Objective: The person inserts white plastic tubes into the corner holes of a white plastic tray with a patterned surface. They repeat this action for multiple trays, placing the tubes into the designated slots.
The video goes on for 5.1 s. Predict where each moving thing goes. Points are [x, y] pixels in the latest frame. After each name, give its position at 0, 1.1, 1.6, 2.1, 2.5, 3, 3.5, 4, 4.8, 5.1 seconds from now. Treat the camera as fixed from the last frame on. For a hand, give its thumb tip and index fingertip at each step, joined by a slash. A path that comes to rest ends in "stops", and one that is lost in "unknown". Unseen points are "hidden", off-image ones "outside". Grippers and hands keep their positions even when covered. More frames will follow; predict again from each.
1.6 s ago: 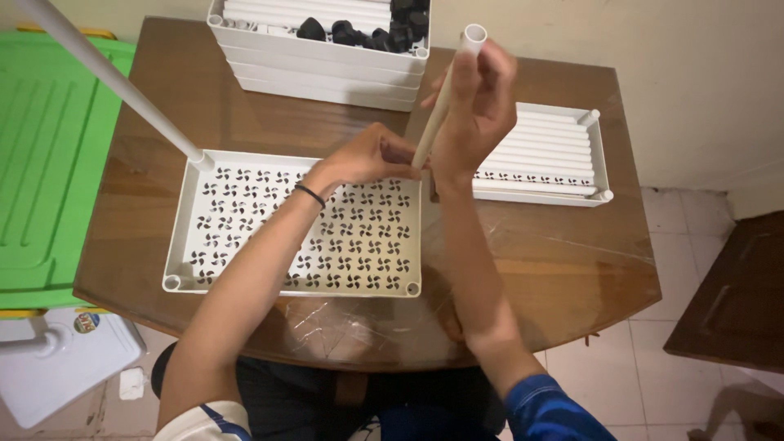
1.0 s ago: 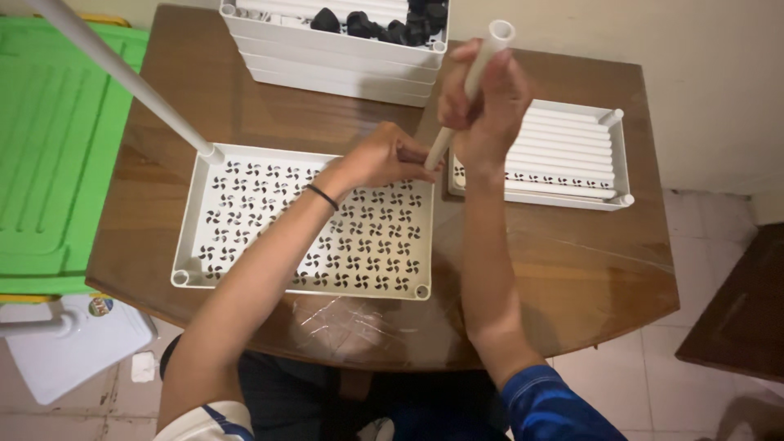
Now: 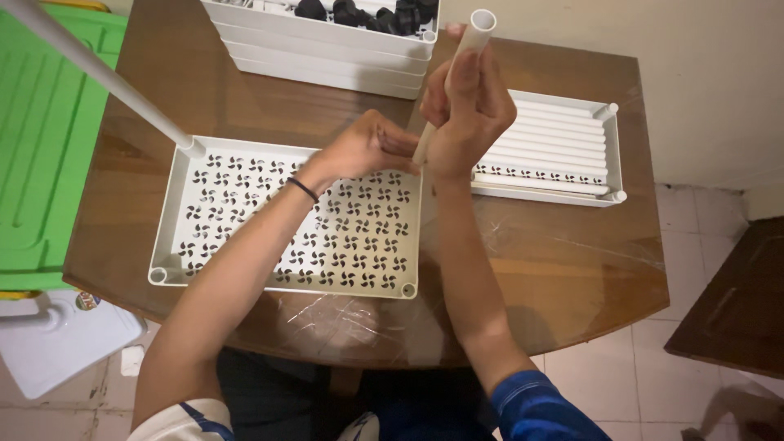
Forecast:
white plastic tube: [450, 89] [457, 97] stops
right hand: [473, 58]/[449, 36] [446, 44]/[441, 80] [448, 63]/[446, 70] [445, 40]/[435, 72] [450, 46]/[441, 91] [433, 63]/[442, 103] [459, 48]/[473, 61] [455, 37]/[444, 91] [443, 49]/[452, 68] [469, 56]/[483, 48]

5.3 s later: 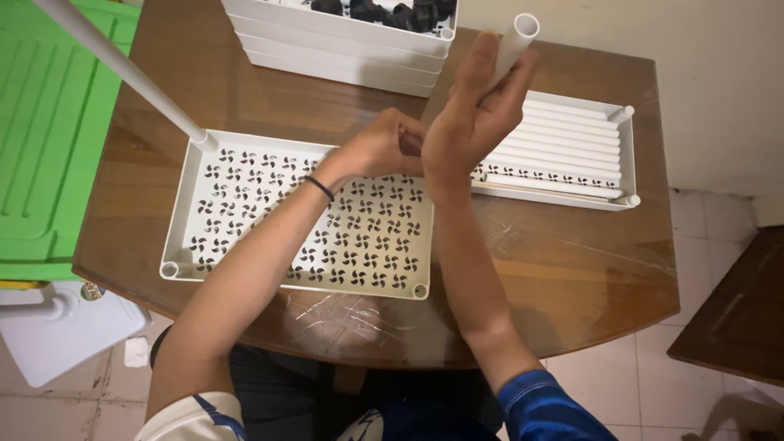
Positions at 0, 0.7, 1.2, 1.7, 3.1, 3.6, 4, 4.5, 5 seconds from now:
right hand: [484, 48]/[482, 43] [479, 39]/[464, 63] [468, 53]/[473, 85] [466, 47]/[465, 58] [488, 32]/[488, 49] [478, 36]/[466, 66] [476, 56]/[494, 96] [490, 31]/[482, 59] [477, 37]/[474, 73]

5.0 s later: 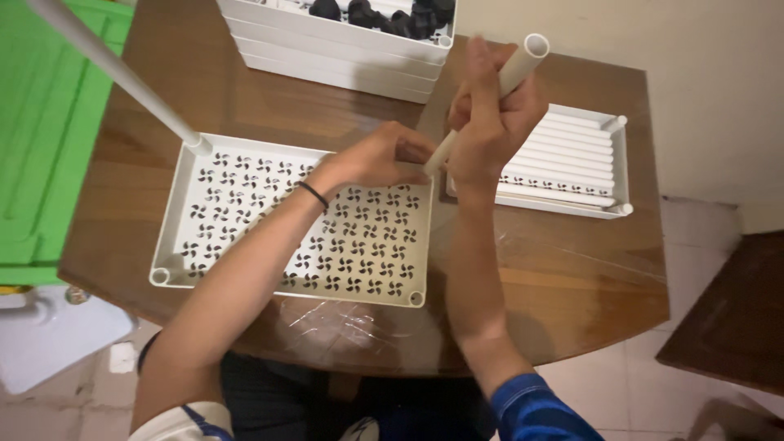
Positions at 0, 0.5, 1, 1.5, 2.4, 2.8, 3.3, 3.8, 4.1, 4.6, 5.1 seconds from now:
white perforated plastic tray: [295, 220] [299, 219] [312, 210] [305, 208] [338, 182] [315, 170] [329, 165] stops
white plastic tube: [483, 108] [480, 106] [480, 120] [463, 147] [466, 297] [382, 298] stops
white plastic tube: [548, 195] [548, 195] [548, 195] [548, 195] [548, 195] [548, 195] [548, 195] [547, 193] [537, 188] [604, 153] [608, 175]
left hand: [426, 185]/[442, 160] [425, 184]/[437, 166] [431, 185]/[443, 169] [439, 268]/[417, 227] [321, 298]/[360, 270] [259, 300]/[285, 260] [473, 311]/[485, 302] [524, 189]/[514, 184] [526, 189]/[516, 182] [538, 166]/[532, 159] [642, 303]/[680, 271]
right hand: [483, 49]/[478, 84] [473, 58]/[492, 91] [483, 49]/[488, 84] [487, 48]/[492, 89] [441, 245]/[437, 247] [437, 231]/[434, 214] [585, 165]/[591, 170] [593, 173]/[592, 178] [579, 176]/[583, 182] [631, 171]/[657, 174] [600, 175]/[574, 179]

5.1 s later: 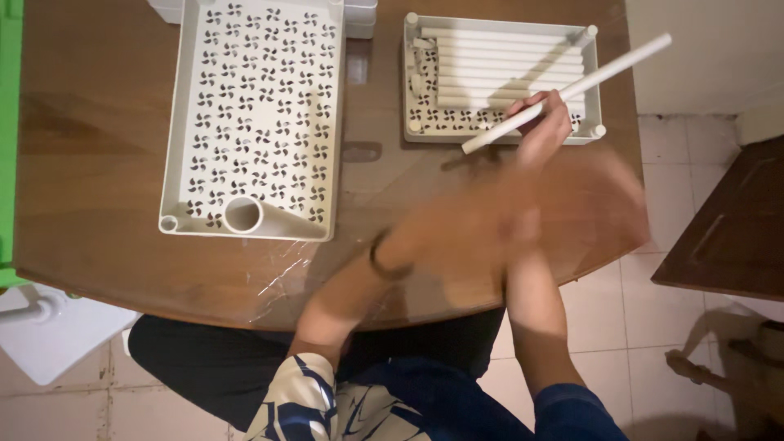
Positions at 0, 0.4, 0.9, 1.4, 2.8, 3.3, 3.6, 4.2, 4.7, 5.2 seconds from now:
white perforated plastic tray: [255, 113] [255, 113] [255, 113] [255, 113] [285, 196] [294, 193] [293, 188] [285, 206] [294, 183] [297, 184]
white plastic tube: [567, 94] [536, 91] [538, 94] [527, 114] [274, 287] [269, 249] [289, 259] [208, 330] [200, 318] [214, 314]
left hand: [577, 215]/[615, 176] outside/[579, 418] outside outside [282, 323]/[251, 289] [281, 313]/[264, 295] [275, 312]/[264, 298] [228, 428]/[157, 370] [189, 315]/[223, 289] [230, 299]/[230, 275]
right hand: [560, 95]/[533, 104] [527, 98]/[503, 108] [526, 98]/[507, 113] [521, 109]/[498, 124] [246, 324]/[253, 277] [242, 340]/[234, 299] [262, 336]/[246, 301] [260, 337]/[254, 304] [281, 305]/[265, 277] [283, 303]/[275, 271]

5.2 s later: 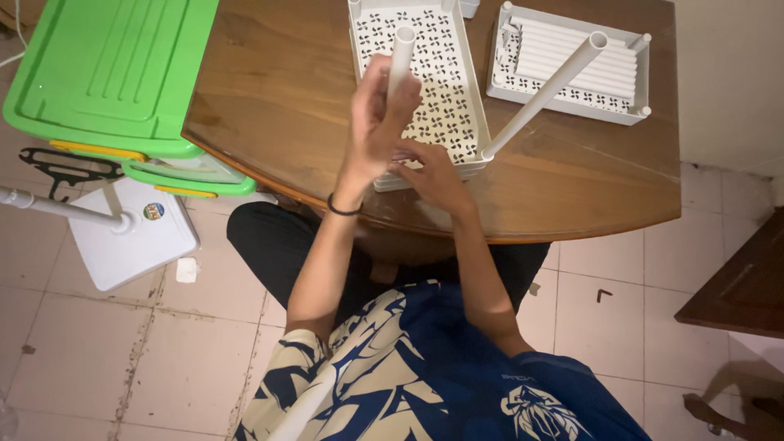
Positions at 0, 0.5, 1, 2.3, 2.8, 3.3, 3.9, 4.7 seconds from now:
white plastic tube: [394, 98] [387, 101] [398, 102] [388, 112] [389, 111] [391, 120] [392, 119] [390, 111]
left hand: [411, 85]/[413, 71] [397, 88]/[400, 67] [387, 67]/[419, 110] [418, 118]/[400, 145] [399, 121]/[400, 105] [410, 122]/[390, 86] [406, 106]/[411, 125] [395, 99]/[402, 126]
right hand: [391, 165]/[390, 141] [390, 166]/[390, 149] [380, 173]/[388, 148] [384, 175]/[382, 163] [389, 171]/[381, 153] [390, 171]/[385, 160] [391, 177]/[385, 165] [392, 174]/[381, 157]

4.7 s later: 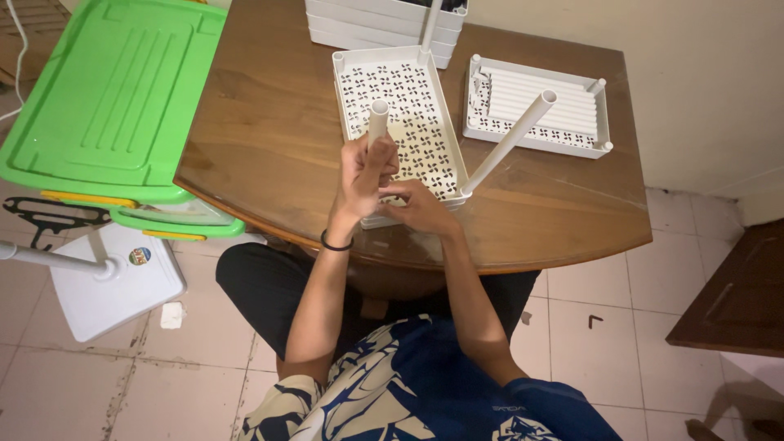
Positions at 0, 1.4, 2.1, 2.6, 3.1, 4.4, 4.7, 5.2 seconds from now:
left hand: [379, 142]/[386, 165] [389, 162]/[389, 169] [392, 170]/[383, 188] [379, 148]/[380, 141] [383, 143]/[381, 176] [382, 161]/[381, 185] [373, 159]/[379, 185] [384, 118]/[395, 120]
right hand: [379, 209]/[368, 194] [376, 205]/[371, 188] [373, 211]/[369, 203] [377, 207]/[370, 199] [370, 211]/[370, 196] [393, 175]/[402, 178] stops

